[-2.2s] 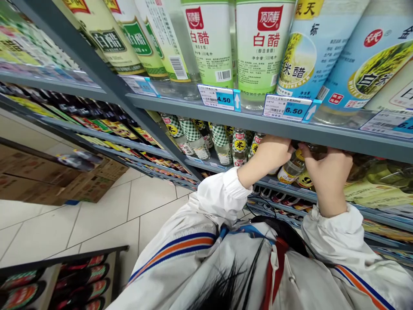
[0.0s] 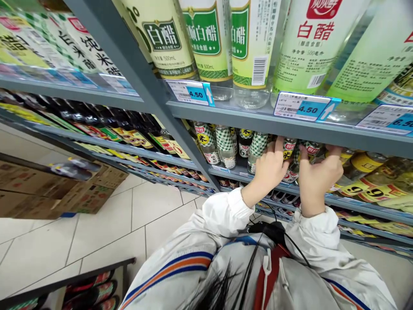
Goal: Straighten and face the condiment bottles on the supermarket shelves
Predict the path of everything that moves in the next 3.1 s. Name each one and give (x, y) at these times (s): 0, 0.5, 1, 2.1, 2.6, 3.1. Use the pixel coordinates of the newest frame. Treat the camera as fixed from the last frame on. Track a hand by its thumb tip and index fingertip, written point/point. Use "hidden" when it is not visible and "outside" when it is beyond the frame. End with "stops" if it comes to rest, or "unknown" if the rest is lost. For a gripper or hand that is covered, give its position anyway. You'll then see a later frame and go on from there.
left hand: (288, 159)/(280, 136) (249, 143)/(255, 136) (257, 154)/(253, 134) (262, 172)/(247, 154) (261, 173)/(250, 159) (264, 174)/(254, 161)
right hand: (303, 147)/(325, 144) (301, 148)/(320, 143) (304, 152)/(323, 141) (318, 185)/(323, 173) (316, 211)/(312, 201) (307, 218)/(302, 208)

